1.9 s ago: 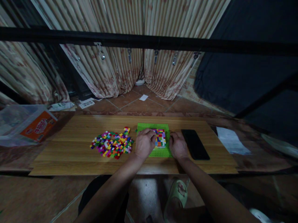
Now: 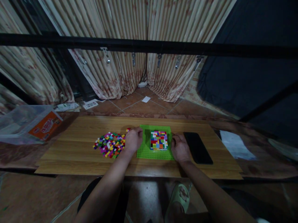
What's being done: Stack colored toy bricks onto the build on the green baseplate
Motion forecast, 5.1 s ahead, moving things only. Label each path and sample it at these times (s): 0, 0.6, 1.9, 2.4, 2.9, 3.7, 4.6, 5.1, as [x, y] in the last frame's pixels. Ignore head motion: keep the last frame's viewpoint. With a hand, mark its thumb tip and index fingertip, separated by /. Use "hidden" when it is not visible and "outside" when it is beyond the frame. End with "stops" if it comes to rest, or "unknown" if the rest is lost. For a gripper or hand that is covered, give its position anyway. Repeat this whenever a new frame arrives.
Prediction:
left hand: [141, 133]/[144, 133] [150, 137]/[153, 136] [154, 138]/[153, 134] [155, 139]/[151, 132] [143, 135]/[144, 131] [132, 145]/[136, 146] [152, 138]/[155, 137] [153, 139]/[155, 137]

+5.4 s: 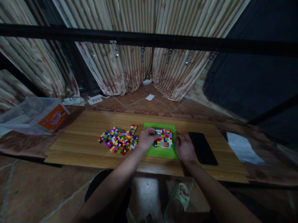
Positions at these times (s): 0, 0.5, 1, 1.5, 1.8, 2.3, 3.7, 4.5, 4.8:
left hand: [158, 136]/[156, 133] [159, 136]/[157, 132] [132, 137]/[138, 134] [137, 136]/[140, 138] [152, 137]/[154, 138] [156, 135]/[157, 136] [130, 133]/[132, 133] [148, 132]/[148, 132] [154, 133]/[152, 131]

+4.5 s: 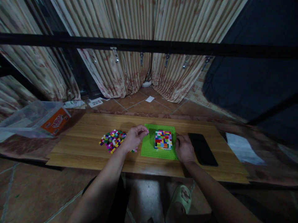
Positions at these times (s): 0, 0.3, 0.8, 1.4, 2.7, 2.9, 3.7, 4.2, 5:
small pink-purple brick: [147, 132] [151, 133] [151, 133] [151, 133] [141, 135] stops
left hand: [148, 133]/[148, 133] [154, 134]/[152, 133] [152, 132]/[150, 132] [152, 133]/[154, 131] [132, 130]/[133, 129] [133, 130]/[133, 128] [130, 133]/[133, 129] [139, 125]/[137, 125] [136, 125]/[136, 122]

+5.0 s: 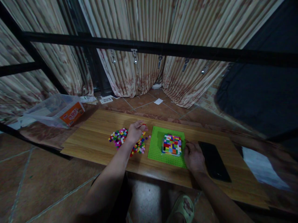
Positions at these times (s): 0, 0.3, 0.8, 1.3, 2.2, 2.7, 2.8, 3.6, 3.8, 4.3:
left hand: [146, 126]/[146, 123] [147, 126]/[147, 127] [141, 130]/[143, 130] [136, 133]/[137, 134] [146, 132]/[148, 129] [152, 131]/[150, 130] [152, 129]/[151, 131] [143, 134]/[145, 138] [143, 136]/[145, 140] unknown

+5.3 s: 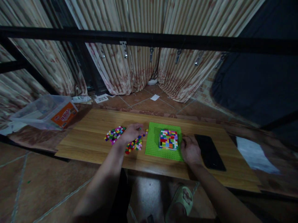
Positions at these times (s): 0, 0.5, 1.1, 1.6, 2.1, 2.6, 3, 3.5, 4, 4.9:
left hand: [144, 132]/[145, 128] [142, 130]/[146, 127] [142, 131]/[146, 131] [140, 129]/[143, 128] [135, 134]/[141, 131] [139, 133]/[141, 134] [138, 136]/[141, 133] [143, 131]/[146, 132] [160, 137]/[163, 138] [162, 136]/[162, 138]

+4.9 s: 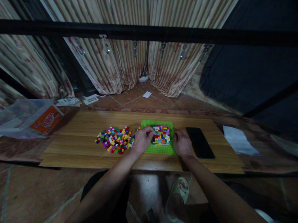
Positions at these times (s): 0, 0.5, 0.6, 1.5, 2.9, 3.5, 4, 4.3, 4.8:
left hand: [154, 133]/[154, 135] [154, 133]/[154, 135] [153, 133]/[154, 134] [147, 130]/[148, 131] [144, 132]/[146, 133] [154, 133]/[158, 131] [158, 135]/[161, 134] [157, 135]/[159, 134] [158, 136]/[159, 136]

